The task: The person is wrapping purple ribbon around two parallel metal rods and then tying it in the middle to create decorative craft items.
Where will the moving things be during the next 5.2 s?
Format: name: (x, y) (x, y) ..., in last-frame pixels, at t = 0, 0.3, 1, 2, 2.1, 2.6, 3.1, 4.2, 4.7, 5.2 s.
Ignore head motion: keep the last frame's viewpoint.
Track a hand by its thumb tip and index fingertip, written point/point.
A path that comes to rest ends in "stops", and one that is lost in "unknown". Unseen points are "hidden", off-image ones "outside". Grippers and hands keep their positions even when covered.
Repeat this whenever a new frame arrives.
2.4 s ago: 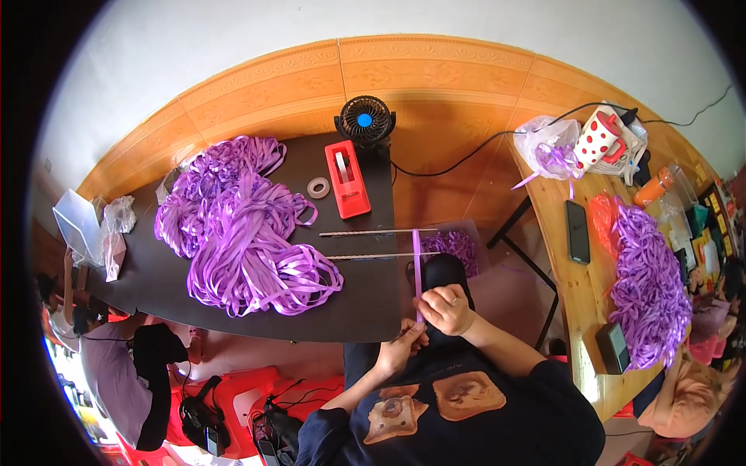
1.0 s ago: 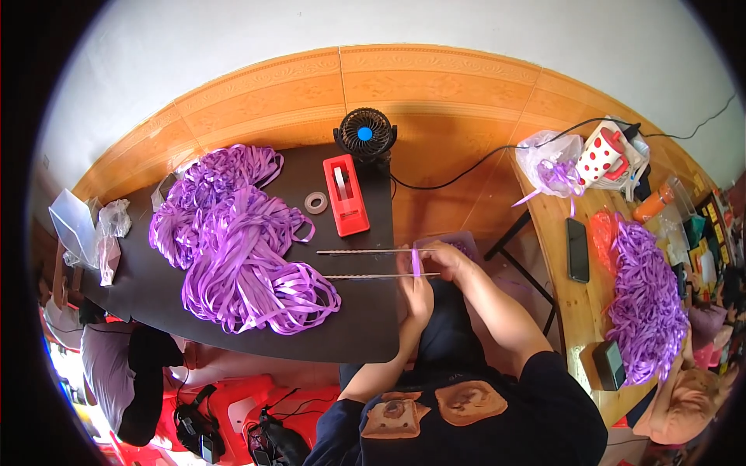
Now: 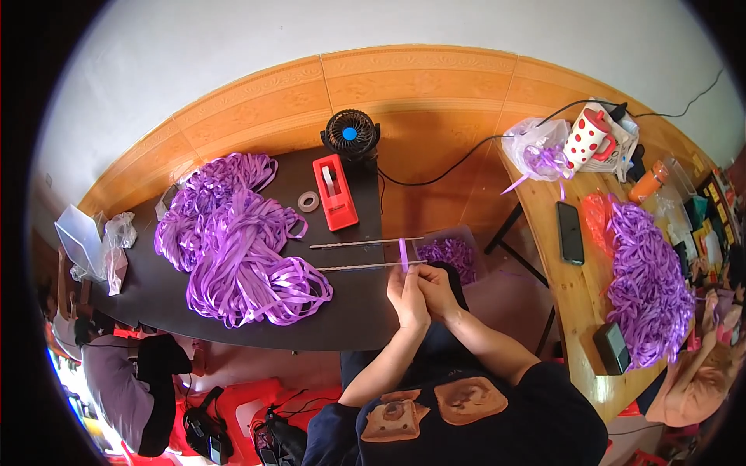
left hand: (410, 269)/(411, 261) (388, 266)/(408, 268) (370, 260)/(414, 263) (375, 261)/(417, 258) stops
right hand: (409, 276)/(404, 279) (406, 273)/(402, 278) (377, 207)/(372, 207) (346, 219)/(351, 221) (348, 219)/(354, 221) (399, 233)/(406, 238) (410, 255)/(416, 256) (412, 256)/(414, 259) (406, 256)/(399, 259) (406, 257)/(393, 245)

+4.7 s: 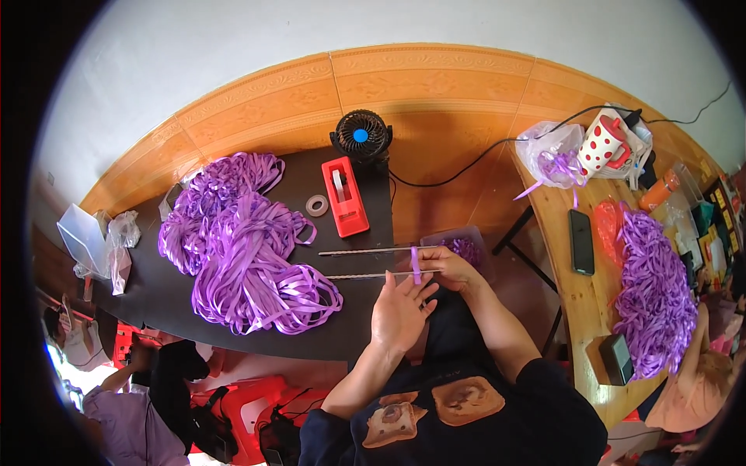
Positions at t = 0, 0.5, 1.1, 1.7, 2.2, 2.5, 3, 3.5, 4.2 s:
purple ribbon strip: (416, 264) (417, 265) (417, 264) (418, 264) (418, 264) (417, 264) (417, 263) (464, 250) hidden
left hand: (387, 274)/(425, 271) (387, 273)/(425, 271) (388, 273)/(427, 271) (388, 272)/(428, 270) (388, 272)/(428, 270) (388, 272)/(427, 270) (398, 274)/(426, 270) (414, 323)/(430, 315) (255, 236)/(245, 223)
right hand: (417, 263)/(410, 265) (417, 264)/(404, 251) (420, 259)/(416, 233) (421, 259)/(410, 239) (416, 252)/(405, 235) (420, 256)/(404, 235) (424, 253)/(409, 236) (471, 237)/(462, 226) (469, 262)/(468, 255)

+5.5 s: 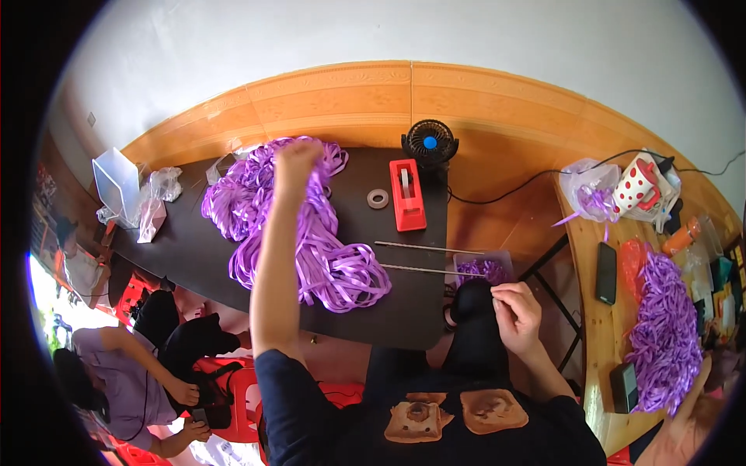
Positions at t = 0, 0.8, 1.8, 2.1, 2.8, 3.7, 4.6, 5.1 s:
purple ribbon strip: hidden hidden hidden hidden hidden (414, 293) (410, 312) (494, 307)
large bunch of loose purple ribbons: (312, 245) (312, 250) (312, 246) (309, 254) (311, 252) (333, 261) (276, 231) (272, 229)
left hand: (318, 149)/(322, 153) (320, 212)/(319, 208) (348, 199)/(348, 190) (314, 228)/(313, 221) (310, 206)/(303, 207) (342, 247)/(367, 223) (244, 198)/(250, 190) (337, 241)/(343, 230)
right hand: (499, 301)/(497, 298) (492, 308)/(489, 305) (479, 311)/(478, 307) (485, 313)/(483, 310) (478, 310)/(477, 306) (428, 290)/(417, 284) (470, 310)/(466, 302) (517, 297)/(524, 288)

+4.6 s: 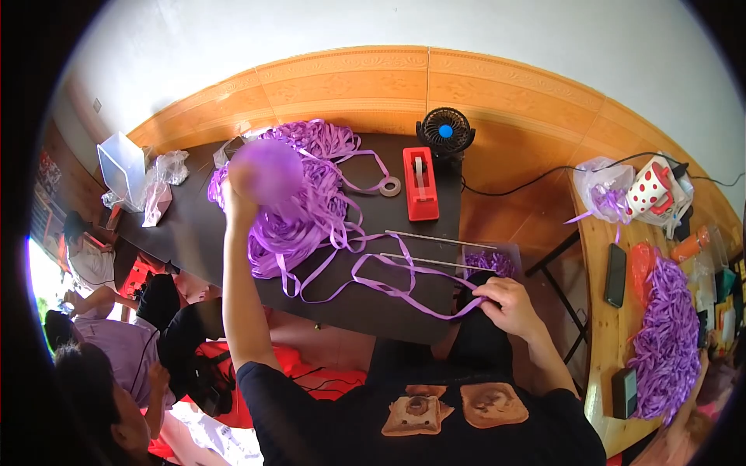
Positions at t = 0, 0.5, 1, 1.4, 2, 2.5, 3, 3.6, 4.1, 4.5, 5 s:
purple ribbon strip: (420, 304) (507, 305) (502, 299) (497, 307) (494, 292) (477, 283) (478, 303) (496, 302) (491, 261) (470, 251) (463, 263)
left hand: (253, 181)/(260, 173) (348, 229)/(356, 217) (498, 308)/(503, 302) (496, 310)/(499, 311) (496, 300)/(498, 302) (483, 260)/(490, 266) (486, 270)/(491, 265) (494, 313)/(496, 307) (491, 285)/(494, 282) (472, 274)/(472, 267) (468, 284)/(471, 279)
right hand: (480, 305)/(477, 297) (530, 296)/(538, 288) (505, 294)/(501, 280) (505, 294)/(503, 287) (497, 280)/(498, 278) (472, 302)/(472, 301) (478, 321)/(482, 311) (503, 289)/(505, 284) (496, 242)/(495, 237) (472, 233)/(472, 229) (462, 257)/(463, 253)

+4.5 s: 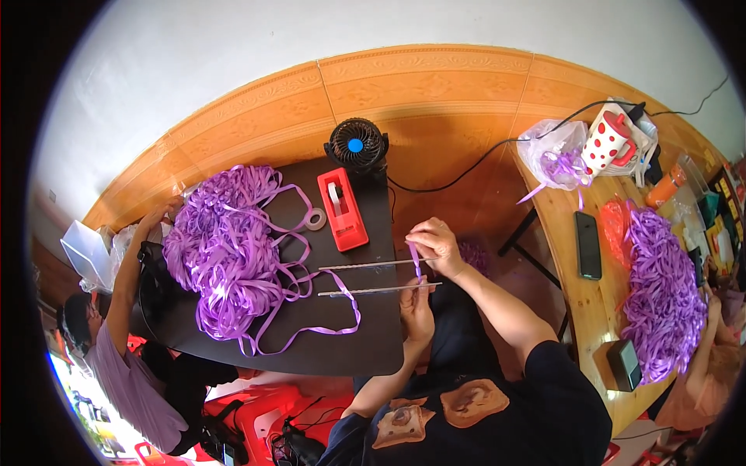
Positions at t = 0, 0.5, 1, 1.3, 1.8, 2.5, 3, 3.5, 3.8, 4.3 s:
purple ribbon strip: (416, 262) (414, 275) (417, 297) (416, 310) (418, 312) (417, 309) (417, 305) (420, 289) (409, 241) (416, 266)
left hand: (425, 285)/(424, 278) (423, 296)/(426, 290) (426, 344)/(429, 339) (425, 347)/(428, 345) (421, 347)/(417, 342) (426, 357)/(426, 358) (424, 363)/(424, 360) (425, 357)/(430, 343) (437, 341)/(441, 327) (426, 292)/(419, 278)
right hand: (413, 243)/(412, 240) (413, 268)/(412, 264) (416, 321)/(417, 321) (423, 358)/(423, 357) (422, 381)/(425, 379) (446, 322)/(443, 312) (426, 335)/(418, 331) (421, 261)/(418, 258) (408, 218)/(408, 224) (416, 249)/(412, 252)

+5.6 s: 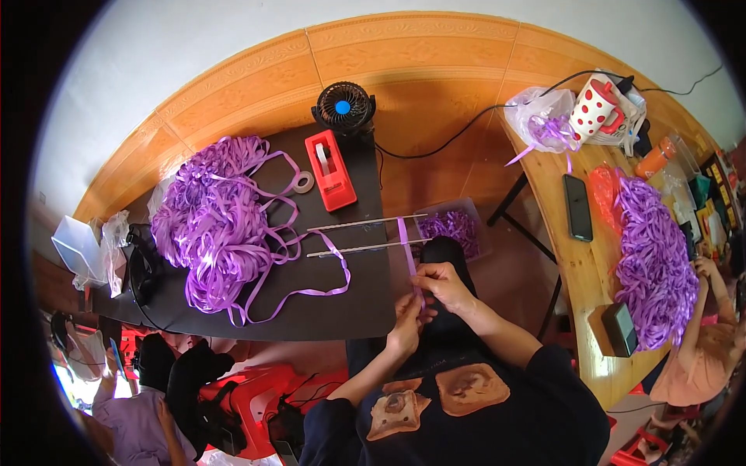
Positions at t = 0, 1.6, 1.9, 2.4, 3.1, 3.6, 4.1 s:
purple ribbon strip: (409, 259) (408, 265) (405, 252) (402, 216) (401, 233) stops
left hand: (417, 298)/(424, 296) (421, 323)/(423, 323) (431, 317)/(433, 307) (417, 255)/(410, 242) (403, 235)/(402, 225) (406, 238)/(403, 227) (414, 248)/(401, 239)
right hand: (414, 280)/(413, 285) (421, 308)/(413, 302) (415, 280)/(409, 271) (393, 195)/(402, 200) (414, 243)/(405, 234) (409, 251)/(406, 253) (406, 252)/(406, 261)

